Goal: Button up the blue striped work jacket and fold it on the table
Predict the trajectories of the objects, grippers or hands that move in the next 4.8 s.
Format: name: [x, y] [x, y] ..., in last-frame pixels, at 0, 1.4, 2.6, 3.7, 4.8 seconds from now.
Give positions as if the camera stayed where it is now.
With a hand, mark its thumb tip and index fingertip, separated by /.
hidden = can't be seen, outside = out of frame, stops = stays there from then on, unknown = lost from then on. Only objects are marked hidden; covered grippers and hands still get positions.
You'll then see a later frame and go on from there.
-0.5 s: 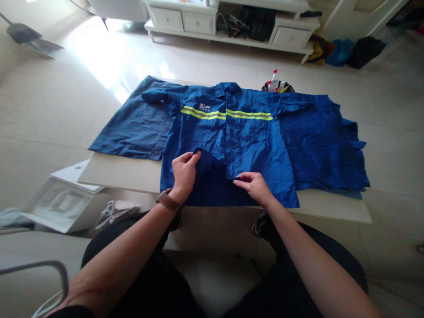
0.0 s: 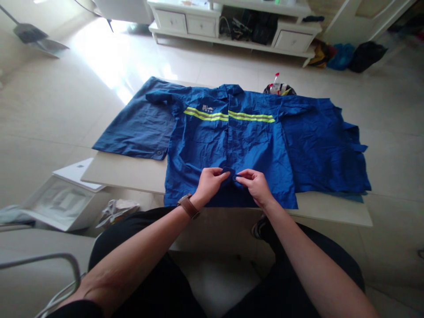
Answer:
left hand: [230, 170]/[222, 180] [232, 173]/[226, 186] [234, 182]/[233, 182] [236, 183]/[233, 183] [227, 185]/[229, 187]
right hand: [233, 177]/[237, 176] [233, 175]/[238, 176] [238, 183]/[232, 187] [239, 185]/[236, 190] [240, 187]/[234, 192]

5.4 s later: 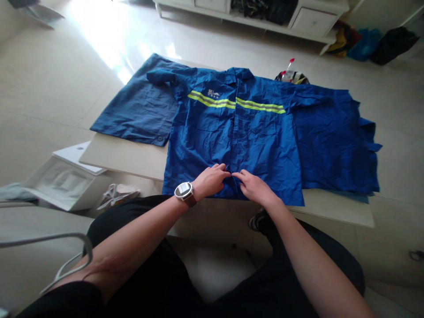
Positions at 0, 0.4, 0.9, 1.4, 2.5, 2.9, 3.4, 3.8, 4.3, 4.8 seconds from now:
left hand: [222, 183]/[231, 178] [216, 180]/[227, 175] [227, 191]/[239, 175] [232, 184]/[230, 186] [236, 173]/[229, 179] [234, 190]/[232, 195] [243, 201]/[238, 209] [232, 193]/[234, 197] [236, 191]/[233, 189] [238, 189]/[236, 188]
right hand: [242, 183]/[231, 175] [242, 179]/[235, 178] [247, 177]/[244, 177] [238, 180]/[244, 172] [240, 177]/[240, 180] [258, 161]/[262, 168] [247, 180]/[239, 178] [241, 185]/[236, 184] [237, 184]/[236, 185] [237, 184]/[237, 186]

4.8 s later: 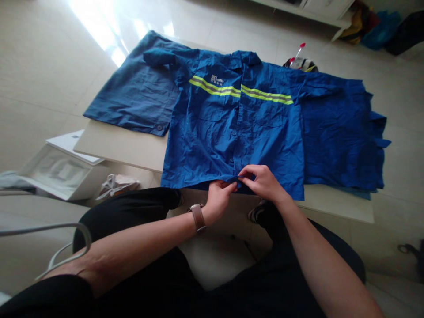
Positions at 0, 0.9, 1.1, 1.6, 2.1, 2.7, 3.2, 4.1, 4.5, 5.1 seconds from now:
left hand: [241, 183]/[238, 182] [239, 182]/[238, 182] [239, 180]/[239, 180] [237, 181]/[239, 180] [241, 207]/[233, 213] [224, 174]/[232, 176] [224, 192]/[224, 190] [221, 201]/[218, 198] [233, 196]/[226, 193] [231, 197]/[235, 196]
right hand: [240, 177]/[240, 180] [237, 184]/[235, 176] [241, 180]/[239, 180] [240, 176]/[241, 178] [234, 193]/[233, 190] [248, 185]/[250, 186] [237, 178]/[229, 167] [238, 172]/[236, 168] [240, 173]/[234, 160] [242, 173]/[237, 163]

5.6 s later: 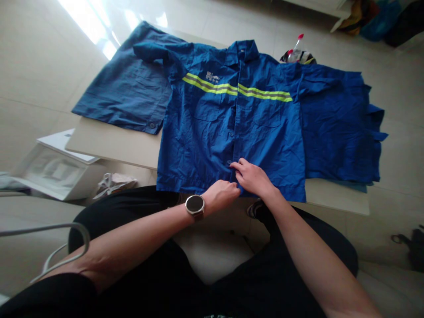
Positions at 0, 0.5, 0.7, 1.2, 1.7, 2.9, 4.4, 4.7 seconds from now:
blue work jacket with reflective stripes: [236, 118] [236, 126] [236, 127] [236, 130] [235, 133] [240, 127] [241, 124] [240, 124]
folded gray-blue garment: [126, 83] [126, 83] [126, 83] [126, 83] [128, 83] [137, 68] stops
left hand: [232, 193]/[232, 197] [231, 206]/[231, 210] [231, 207]/[230, 210] [182, 134]/[178, 124] [170, 117]/[158, 108] [202, 133]/[202, 130] [231, 170]/[235, 171] [233, 170]/[236, 164]
right hand: [237, 171]/[230, 167] [239, 171]/[235, 165] [239, 171]/[235, 166] [239, 172]/[234, 173] [238, 171]/[231, 171] [246, 170]/[239, 170] [239, 168]/[237, 171] [241, 169]/[237, 169]

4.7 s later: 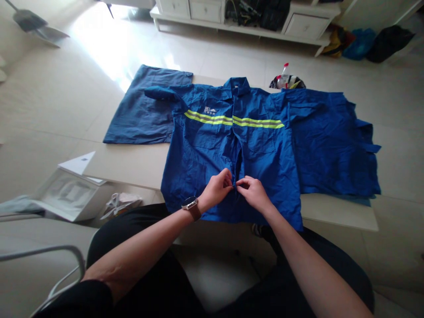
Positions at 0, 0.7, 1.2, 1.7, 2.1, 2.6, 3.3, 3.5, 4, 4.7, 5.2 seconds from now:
blue work jacket with reflective stripes: [235, 145] [234, 146] [234, 145] [234, 149] [233, 152] stops
left hand: [231, 188]/[233, 182] [235, 184]/[228, 177] [233, 189]/[233, 179] [231, 200]/[235, 194] [233, 200]/[233, 195] [231, 207]/[232, 204] [231, 174]/[233, 174] [231, 173]/[234, 173] stops
right hand: [238, 186]/[234, 186] [237, 184]/[237, 187] [237, 184]/[237, 185] [239, 183]/[237, 182] [233, 179]/[235, 179] [233, 179]/[235, 179] [240, 179]/[237, 174] [241, 179]/[237, 174] [239, 175]/[235, 176] [238, 175]/[236, 175] [239, 170]/[239, 173]

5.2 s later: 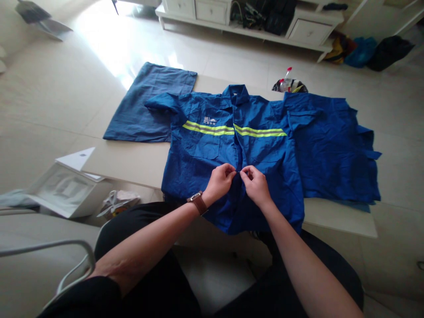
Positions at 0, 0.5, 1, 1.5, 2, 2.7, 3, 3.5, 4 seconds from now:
blue work jacket with reflective stripes: [237, 155] [236, 157] [236, 162] stops
left hand: [235, 173]/[236, 173] [235, 179]/[237, 177] [234, 191]/[237, 188] [226, 196]/[230, 197] [230, 171]/[230, 168] [231, 165]/[234, 165] [233, 166]/[236, 168] [231, 166]/[236, 167] [238, 165]/[238, 166]
right hand: [241, 172]/[241, 175] [242, 171]/[242, 174] [245, 179]/[241, 176] [234, 177]/[238, 173] [242, 168]/[240, 166] [243, 170]/[239, 166] [241, 169]/[239, 166] stops

